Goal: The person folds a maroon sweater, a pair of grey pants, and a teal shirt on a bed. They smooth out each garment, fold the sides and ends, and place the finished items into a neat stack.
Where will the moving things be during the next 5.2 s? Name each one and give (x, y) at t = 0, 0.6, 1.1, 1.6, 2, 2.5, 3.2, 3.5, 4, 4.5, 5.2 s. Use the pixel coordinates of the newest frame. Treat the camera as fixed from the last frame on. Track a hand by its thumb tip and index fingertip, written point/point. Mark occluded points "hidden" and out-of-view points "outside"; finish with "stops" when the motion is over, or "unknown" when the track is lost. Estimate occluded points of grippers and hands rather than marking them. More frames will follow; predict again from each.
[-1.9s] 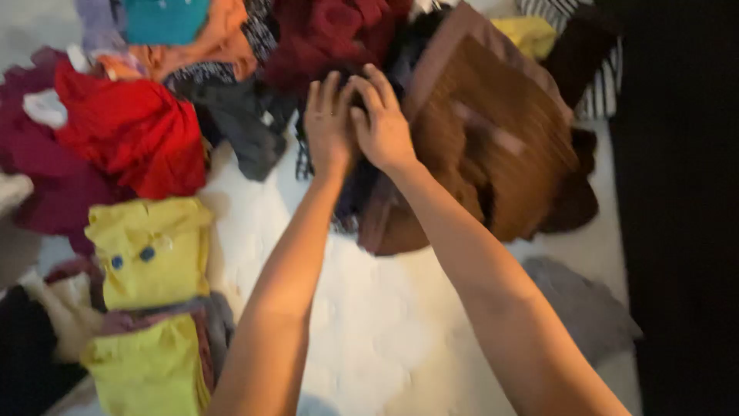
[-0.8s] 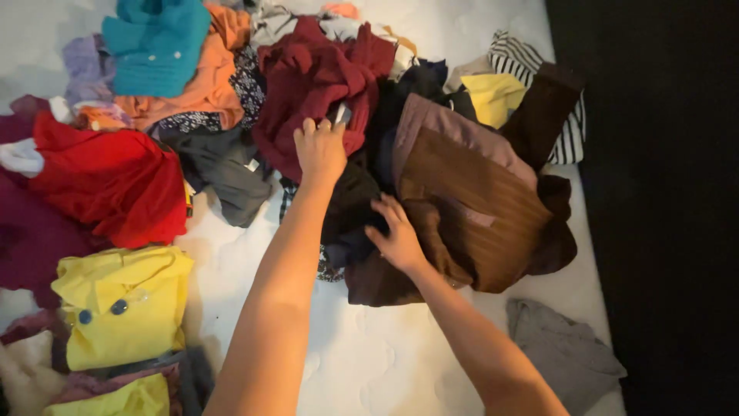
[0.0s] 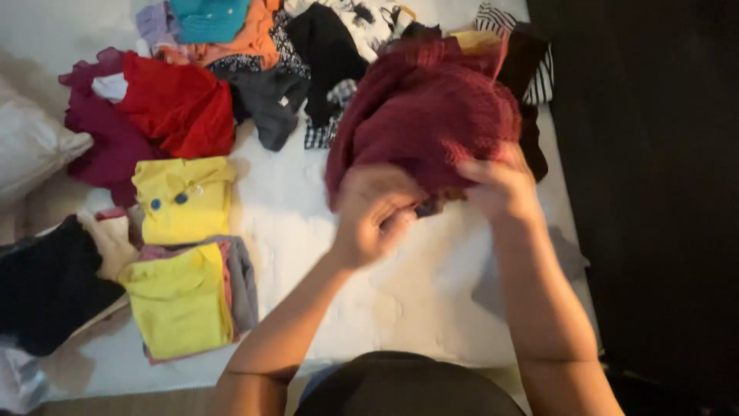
maroon ribbed sweater: (421, 127) (386, 328) (384, 322) (408, 201) (417, 246) (375, 308) (442, 292) (467, 350) (338, 322) (359, 334) (371, 253)
brown ribbed cardigan: (525, 104) (525, 104) (525, 104) (525, 104) (525, 104) (525, 104) (525, 104) (525, 104) (525, 104) (525, 104) (453, 97)
black garment: (345, 183) (345, 183) (345, 183) (345, 183) (345, 183) (345, 183) (345, 183) (345, 183) (345, 183) (345, 183) (353, 92)
left hand: (406, 212)/(417, 194) (365, 349)/(410, 324) (384, 271)/(368, 271) unknown
right hand: (472, 167)/(454, 117) (387, 378)/(383, 356) (422, 336)/(424, 319) (702, 244)/(705, 229) (633, 244)/(638, 241) (420, 309)/(466, 247) (501, 264)/(473, 246) (637, 364)/(601, 337) (458, 316)/(441, 305) (397, 280)/(394, 260) (416, 216)/(418, 202)

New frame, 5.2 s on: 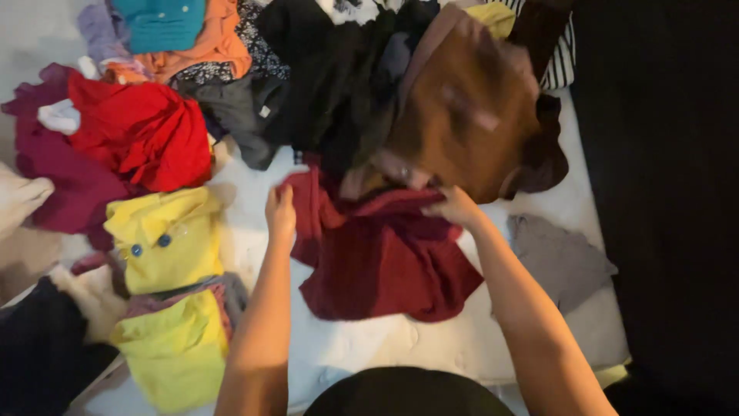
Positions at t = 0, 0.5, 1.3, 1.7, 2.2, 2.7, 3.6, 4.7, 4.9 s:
maroon ribbed sweater: (381, 254) (380, 303) (649, 167) (373, 198) (384, 189) (375, 212) (395, 197) (398, 169) (372, 172)
brown ribbed cardigan: (473, 116) (446, 204) stops
black garment: (346, 98) (325, 181) stops
left hand: (291, 183)/(289, 182) (304, 370)/(294, 352) (183, 156)/(131, 128) (301, 319)/(287, 290) (300, 264)/(299, 247) (306, 331)/(302, 314) (338, 327)/(309, 322) (209, 264)/(174, 269) (291, 295)/(280, 279)
right hand: (424, 208)/(424, 192) (436, 367)/(444, 357) (661, 201)/(694, 195) (459, 301)/(464, 287) (478, 248)/(476, 236) (459, 311)/(458, 294) (565, 299)/(592, 278) (642, 260)/(647, 271) (493, 268)/(495, 273)

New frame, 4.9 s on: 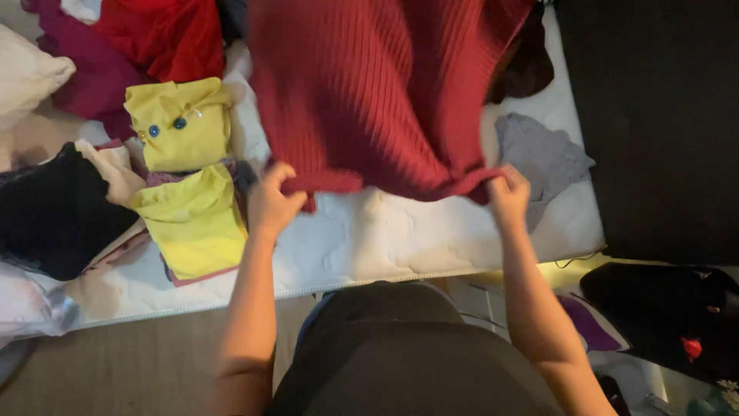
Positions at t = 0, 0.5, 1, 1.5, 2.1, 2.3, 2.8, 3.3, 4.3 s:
maroon ribbed sweater: (381, 92) (375, 182) (376, 154) (375, 167) (384, 162) stops
left hand: (302, 194)/(291, 178) (297, 291)/(292, 285) (287, 180)/(283, 168) (280, 221)/(265, 205) (258, 162)/(244, 155) (244, 171)/(223, 160) (389, 258)/(402, 254) (342, 189)/(345, 181) (331, 217)/(331, 209)
right hand: (498, 179)/(499, 185) (455, 264)/(459, 261) (480, 200)/(480, 190) (436, 256)/(436, 252) (413, 237)/(412, 230) (421, 242)/(420, 236) (472, 211)/(448, 215) (460, 183)/(462, 177) (454, 222)/(444, 208)

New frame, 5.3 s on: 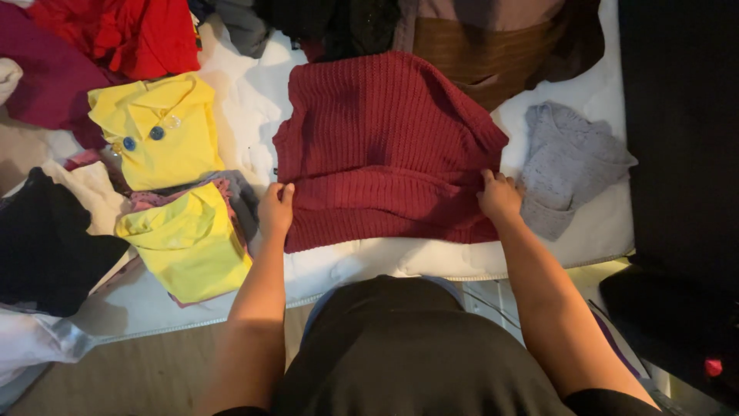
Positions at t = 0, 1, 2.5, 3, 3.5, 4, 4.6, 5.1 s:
maroon ribbed sweater: (390, 153) (386, 151) (384, 159) (384, 177) (397, 180) (398, 180) (387, 195) (380, 211)
left hand: (292, 184)/(283, 187) (306, 178)/(298, 181) (287, 232)/(274, 205) (289, 218)/(274, 193) (310, 105)/(283, 96) (318, 92)/(316, 105) (306, 125)/(300, 103) (291, 211)/(291, 196)
right hand: (479, 196)/(484, 171) (481, 202)/(494, 203) (480, 220)/(497, 213) (491, 217)/(514, 207) (468, 167)/(460, 171) (512, 131)/(502, 130) (464, 139)/(469, 129) (458, 231)/(464, 223)

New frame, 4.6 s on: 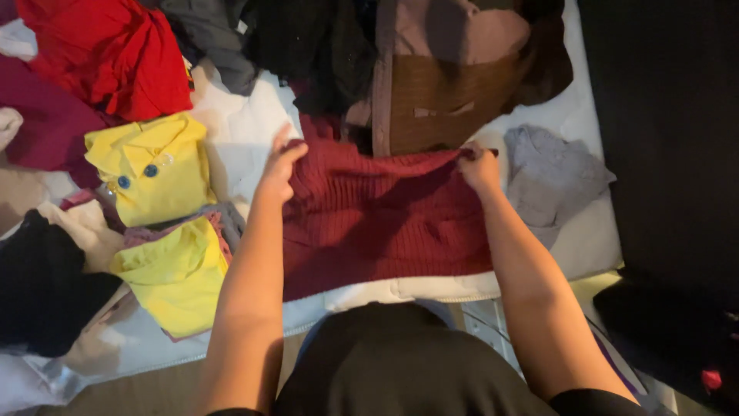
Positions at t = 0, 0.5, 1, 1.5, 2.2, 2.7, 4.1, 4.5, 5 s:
maroon ribbed sweater: (385, 214) (378, 233) (377, 240) (366, 246) (366, 245) (371, 247) (375, 238) (370, 236) (404, 231)
left hand: (303, 148)/(296, 127) (289, 234)/(288, 218) (293, 212)/(290, 207) (300, 232)/(304, 217) (298, 274)/(303, 269) (291, 256)/(301, 244) (307, 265)/(311, 247) (314, 274)/(319, 248) (291, 253)/(275, 237)
right hand: (458, 157)/(462, 147) (457, 248)/(462, 239) (434, 261)/(440, 251) (352, 219)/(355, 205) (363, 198)/(351, 185) (425, 211)/(406, 174) (486, 238)/(492, 236) (456, 222)/(452, 222) (515, 214)/(524, 200)

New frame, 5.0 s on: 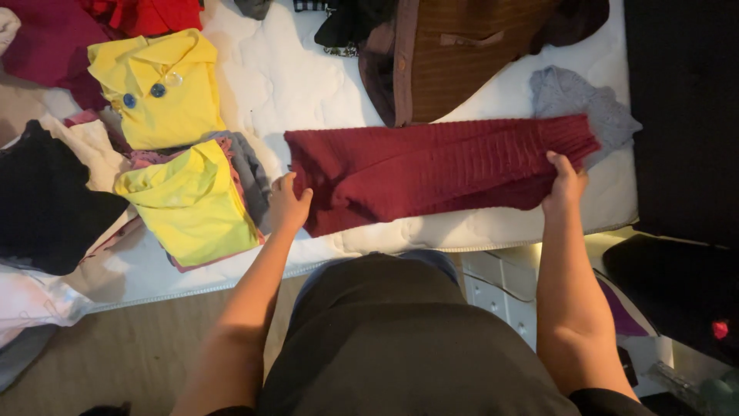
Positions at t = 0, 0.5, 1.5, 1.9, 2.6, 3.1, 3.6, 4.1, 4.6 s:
maroon ribbed sweater: (427, 171) (406, 170) (349, 172) (360, 154) (456, 189) (466, 188) (577, 143) (546, 122) (546, 122)
light grey knit top: (583, 104) (583, 104) (583, 104) (583, 104) (583, 104) (576, 127) (726, 127) (603, 134) (605, 98)
left hand: (309, 191)/(293, 174) (324, 192)/(305, 178) (312, 188)/(319, 189) (331, 182)/(323, 165) (436, 177)/(426, 165) (464, 162)/(449, 148) (597, 113)/(586, 94) (507, 181)/(500, 166) (440, 201)/(439, 192)
right hand: (548, 156)/(558, 142) (479, 155)/(494, 132) (335, 246)/(321, 185) (379, 161)/(386, 146) (567, 159)/(570, 165) (588, 143)/(572, 142) outside/(712, 130) (630, 152)/(627, 145) (664, 114)/(726, 96)

